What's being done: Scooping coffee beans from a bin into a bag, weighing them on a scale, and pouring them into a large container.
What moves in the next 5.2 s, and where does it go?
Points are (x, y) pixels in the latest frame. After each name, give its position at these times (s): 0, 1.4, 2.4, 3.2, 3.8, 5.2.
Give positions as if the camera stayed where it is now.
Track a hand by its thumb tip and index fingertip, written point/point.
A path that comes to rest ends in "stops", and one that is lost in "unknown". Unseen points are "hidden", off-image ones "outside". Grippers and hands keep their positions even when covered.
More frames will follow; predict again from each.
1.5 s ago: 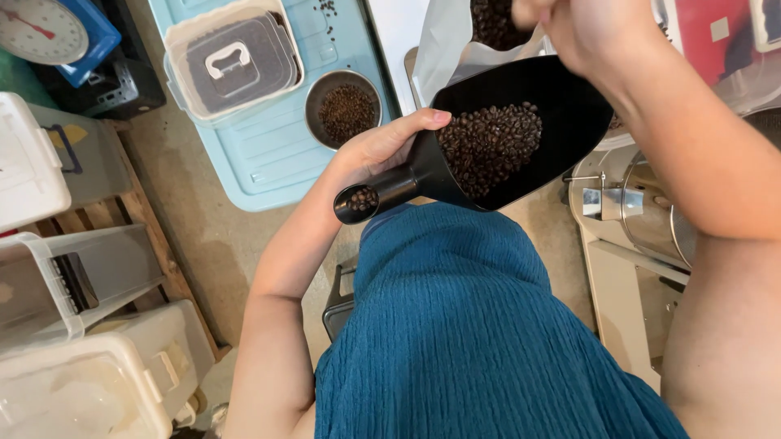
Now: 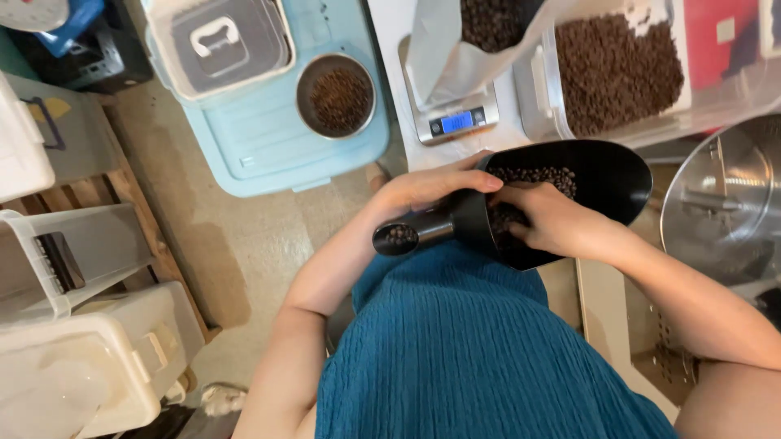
black plastic scoop: (537, 201) (481, 143) (554, 228) (550, 215) (506, 194) (467, 156)
left hand: (508, 184)/(520, 160) (444, 131)/(459, 90) (528, 214)/(536, 180) (526, 211)/(528, 172) (477, 182)/(490, 146) (419, 145)/(444, 112)
right hand: (505, 225)/(486, 199) outside (511, 265)/(498, 234) (526, 241)/(514, 218) (517, 233)/(487, 220) (496, 12)/(502, 10)

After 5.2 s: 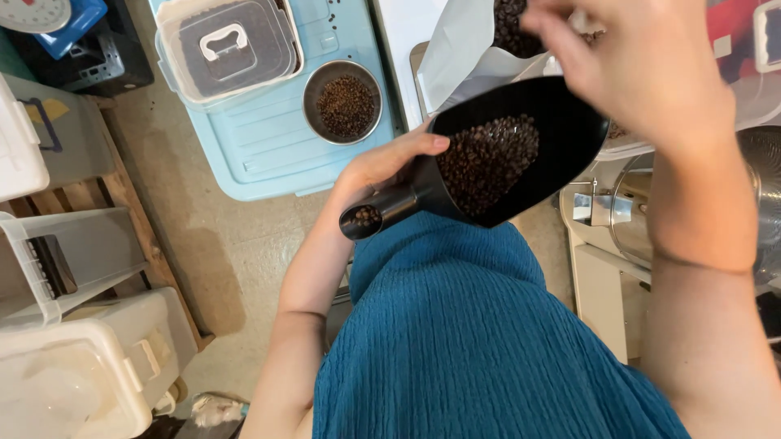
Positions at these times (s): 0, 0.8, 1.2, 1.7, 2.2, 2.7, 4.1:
black plastic scoop: (491, 156) (547, 214) (525, 212) (454, 157) (388, 118) (406, 108) (206, 276)
white coffee bag: (470, 51) (470, 51) (470, 51) outside outside outside outside
left hand: (447, 144)/(466, 114) (520, 193)/(533, 178) (502, 185)/(516, 169) (410, 139)/(437, 116) (344, 104)/(364, 121) (363, 98)/(386, 110) (180, 310)/(211, 289)
right hand: (534, 16)/(540, 14) (563, 216)/(537, 207) (535, 126)/(580, 40) outside outside outside (216, 286)/(217, 282)

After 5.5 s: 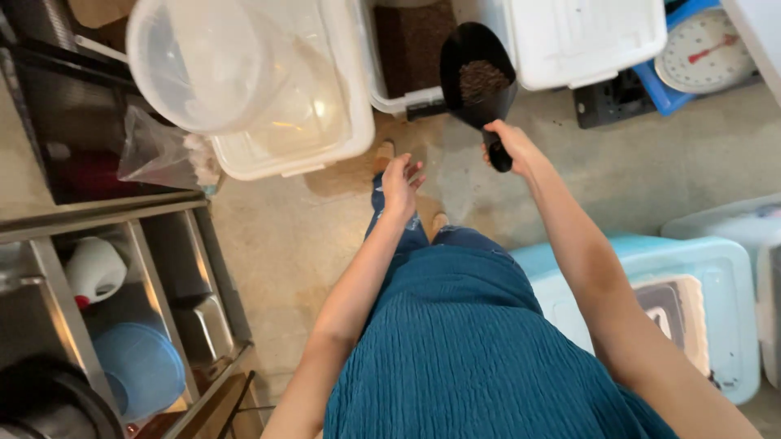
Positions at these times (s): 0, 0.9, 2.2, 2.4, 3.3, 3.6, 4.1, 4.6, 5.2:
black plastic scoop: (480, 88) (455, 69) (465, 431) outside outside outside outside outside (569, 374)
left hand: (408, 157)/(409, 156) (395, 88)/(395, 81) (468, 382)/(461, 375) (505, 422)/(493, 414) outside outside outside outside (585, 386)/(571, 365)
right hand: (483, 126)/(487, 135) (445, 92)/(475, 90) (437, 435)/(434, 433) outside outside outside outside outside outside

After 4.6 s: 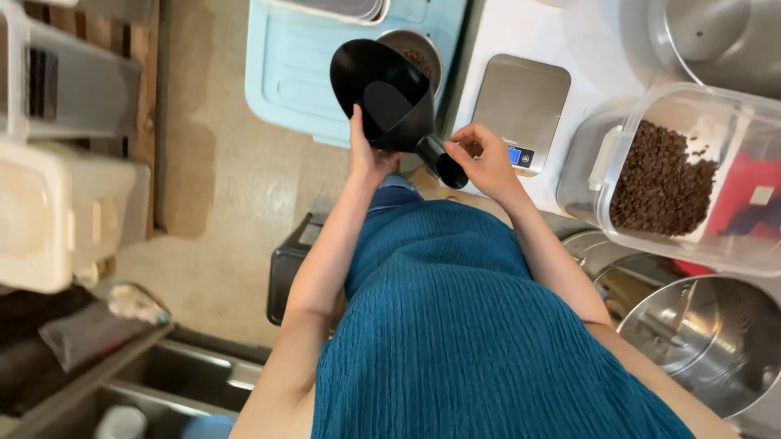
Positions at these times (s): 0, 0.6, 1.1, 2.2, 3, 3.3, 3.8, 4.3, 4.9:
black plastic scoop: (388, 104) (345, 79) (318, 86) (314, 70) stops
clear plastic bin of coffee beans: (683, 177) (683, 177) (683, 177) (683, 177) (691, 210) (674, 223) (440, 187) (205, 132) (205, 89)
left hand: (355, 90)/(380, 112) (320, 65)/(316, 71) (298, 76)/(293, 71) (293, 72)/(281, 66) (611, 178)/(608, 135) (562, 208)/(561, 148) (365, 259)/(332, 216) (215, 221)/(185, 222) (209, 171)/(190, 167)
right hand: (447, 143)/(453, 139) (402, 117)/(407, 116) (399, 104)/(403, 105) (428, 116)/(430, 118) (686, 268)/(684, 265) (775, 288)/(773, 282) (632, 198)/(646, 188) (315, 137)/(341, 130) (317, 138)/(329, 138)

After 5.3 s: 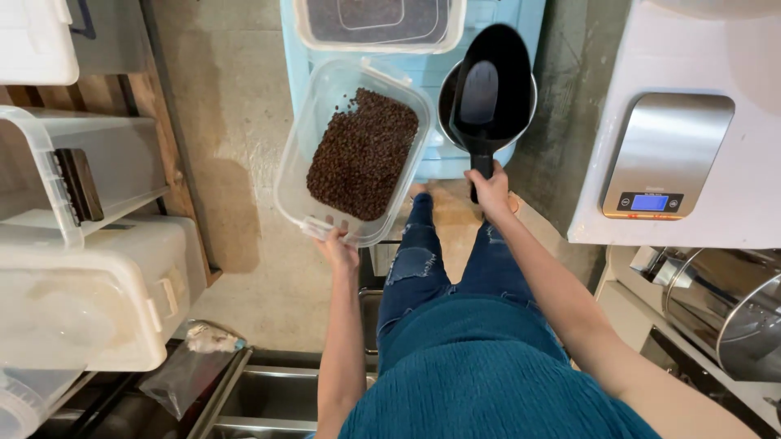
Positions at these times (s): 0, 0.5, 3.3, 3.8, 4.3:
black plastic scoop: (492, 98) (469, 20) outside stops
clear plastic bin of coffee beans: (354, 152) (368, 142) (405, 162) stops
left hand: (348, 231)/(315, 222) (361, 216)/(324, 219) outside unknown
right hand: (467, 171)/(477, 168) (461, 83)/(472, 88) outside unknown

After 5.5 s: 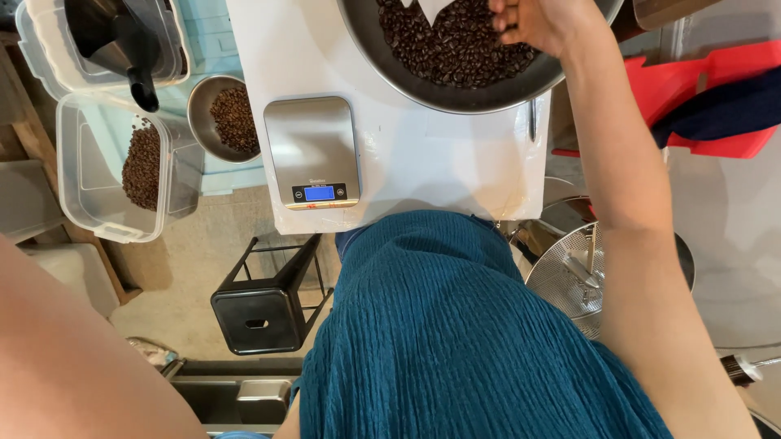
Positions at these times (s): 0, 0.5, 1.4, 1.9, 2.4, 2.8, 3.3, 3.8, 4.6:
large steel bowl: (470, 43) (475, 45) (465, 142) (462, 177) stops
right hand: outside/(498, 1) (540, 74)/(568, 60) (484, 232)/(499, 220) (445, 301)/(481, 298) (407, 346)/(422, 341) (383, 340)/(394, 333) (439, 286)/(442, 273) (497, 287)/(502, 277) outside

